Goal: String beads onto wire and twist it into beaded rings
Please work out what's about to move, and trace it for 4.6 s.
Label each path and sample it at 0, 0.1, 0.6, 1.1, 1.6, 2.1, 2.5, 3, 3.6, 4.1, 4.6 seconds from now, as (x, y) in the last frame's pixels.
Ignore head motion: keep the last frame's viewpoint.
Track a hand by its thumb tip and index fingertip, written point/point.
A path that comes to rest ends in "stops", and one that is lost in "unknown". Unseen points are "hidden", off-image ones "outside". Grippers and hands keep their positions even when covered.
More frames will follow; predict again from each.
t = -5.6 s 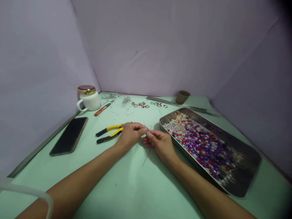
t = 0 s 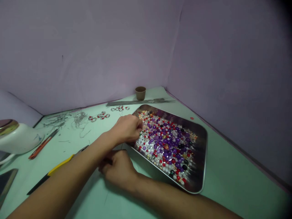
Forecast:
thin wire strung with beads: hidden hidden hidden hidden (109, 174) (94, 172) (94, 171) (94, 172) (93, 172) (95, 171) (95, 170)
left hand: (140, 131)/(141, 132) (137, 134)/(139, 136) (137, 138)/(138, 139) (141, 138)/(141, 138) (74, 138)/(73, 139) (78, 148)/(76, 150) (78, 149)/(77, 151) stops
right hand: (100, 165)/(93, 163) (100, 165)/(93, 163) (101, 163)/(97, 150) unknown

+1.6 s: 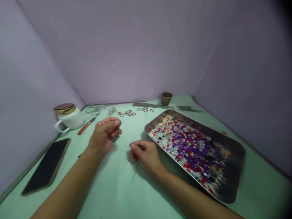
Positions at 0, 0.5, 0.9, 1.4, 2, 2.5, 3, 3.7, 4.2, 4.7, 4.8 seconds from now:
thin wire strung with beads: (137, 159) (127, 153) (127, 153) (127, 153) (127, 153) (128, 154) (128, 152) (131, 143) (130, 145) (130, 148) (130, 148)
left hand: (119, 123)/(118, 124) (115, 133)/(114, 134) (115, 133)/(115, 135) (116, 133)/(115, 135) (116, 133)/(115, 135) (115, 134)/(115, 135) (116, 134)/(116, 135) (121, 130)/(124, 133) (128, 145)/(128, 141) (127, 143)/(128, 148) (125, 143)/(127, 150)
right hand: (129, 145)/(129, 149) (127, 152)/(126, 155) (126, 153)/(126, 157) (126, 153)/(126, 156) (126, 153)/(126, 156) (128, 152)/(128, 157) (127, 151)/(127, 154) (130, 144)/(130, 143) (130, 146)/(128, 145) (127, 151)/(126, 149) (126, 151)/(126, 149)

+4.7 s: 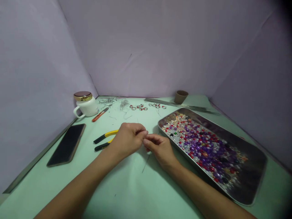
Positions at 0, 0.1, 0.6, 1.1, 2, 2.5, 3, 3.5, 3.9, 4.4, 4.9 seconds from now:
thin wire strung with beads: (147, 138) (147, 138) (146, 139) (146, 139) (142, 144) (146, 137) (146, 138) (145, 140) (148, 137) (148, 140) (147, 152)
left hand: (145, 133)/(146, 138) (144, 133)/(145, 140) (143, 134)/(147, 137) (137, 137)/(138, 141) (134, 139)/(136, 141) (144, 136)/(143, 139) (143, 139)/(145, 141) (143, 139)/(140, 140) (145, 137)/(144, 121) (146, 142)/(147, 140) (145, 149)/(146, 148)
right hand: (143, 141)/(142, 140) (143, 141)/(142, 139) (144, 140)/(144, 138) (144, 139)/(145, 138) (141, 145)/(141, 145) (145, 138)/(147, 137) (144, 140)/(146, 138) (143, 142)/(144, 141) (147, 138)/(147, 138) (145, 144)/(145, 145) (148, 154)/(147, 157)

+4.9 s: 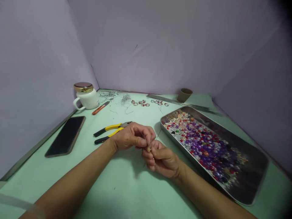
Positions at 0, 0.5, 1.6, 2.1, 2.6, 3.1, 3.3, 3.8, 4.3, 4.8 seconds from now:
thin wire strung with beads: (151, 148) (150, 143) (149, 134) (146, 136) (148, 135) (149, 135) (147, 136) (148, 157) (150, 135) (149, 136)
left hand: (148, 144)/(149, 144) (150, 141)/(149, 139) (147, 130)/(146, 137) (146, 127)/(144, 134) (147, 131)/(146, 136) (146, 133)/(142, 135) (144, 133)/(141, 134) (151, 142)/(148, 143) (147, 134)/(145, 137) (148, 132)/(145, 136)
right hand: (152, 150)/(150, 152) (151, 145)/(148, 144) (148, 135)/(149, 135) (143, 138)/(143, 136) (146, 137)/(147, 139) (150, 135)/(150, 135) (147, 137)/(147, 138) (141, 151)/(141, 153) (149, 135)/(148, 135) (145, 137)/(145, 138)

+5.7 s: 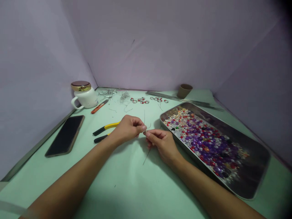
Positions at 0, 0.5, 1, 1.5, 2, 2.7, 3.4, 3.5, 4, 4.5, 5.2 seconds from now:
thin wire strung with beads: (145, 133) (146, 132) (148, 132) (147, 134) (145, 135) (145, 135) (148, 131) (149, 130) (148, 132) (149, 133) (151, 127)
left hand: (147, 128)/(144, 131) (146, 129)/(143, 131) (147, 132)/(146, 131) (144, 134)/(146, 135) (142, 134)/(145, 136) (143, 134)/(145, 136) (146, 135)/(148, 132) (146, 134)/(147, 133) (147, 137)/(146, 136) (148, 134)/(147, 134) (145, 132)/(145, 129)
right hand: (146, 133)/(145, 136) (147, 135)/(144, 135) (148, 132)/(147, 133) (146, 134)/(147, 134) (146, 134)/(147, 135) (147, 133)/(147, 135) (149, 130)/(149, 132) (149, 129)/(150, 130) (150, 127)/(150, 131) (151, 127)/(152, 133) (156, 123)/(155, 126)

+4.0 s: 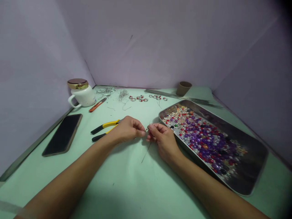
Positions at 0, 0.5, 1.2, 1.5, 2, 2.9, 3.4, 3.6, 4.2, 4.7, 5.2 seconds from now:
thin wire strung with beads: (147, 130) (147, 131) (149, 125) (124, 134) (138, 151) (134, 153) (133, 151) (131, 149) (138, 146) (142, 148) (146, 159)
left hand: (145, 135)/(145, 134) (147, 132)/(145, 132) (143, 130)/(143, 127) (121, 125)/(124, 127) (136, 135)/(141, 132) (137, 141)/(137, 148) (139, 143)/(135, 149) (138, 143)/(132, 147) (143, 153)/(141, 151) (144, 156)/(142, 159) (144, 165)/(143, 166)
right hand: (149, 125)/(149, 129) (149, 125)/(150, 131) (154, 121)/(153, 123) (154, 124)/(147, 123) (133, 164)/(135, 155) (133, 162)/(132, 165) (132, 156)/(132, 158) (133, 157)/(131, 156) (138, 156)/(138, 157) (149, 149)/(147, 145) (146, 152)/(149, 153)

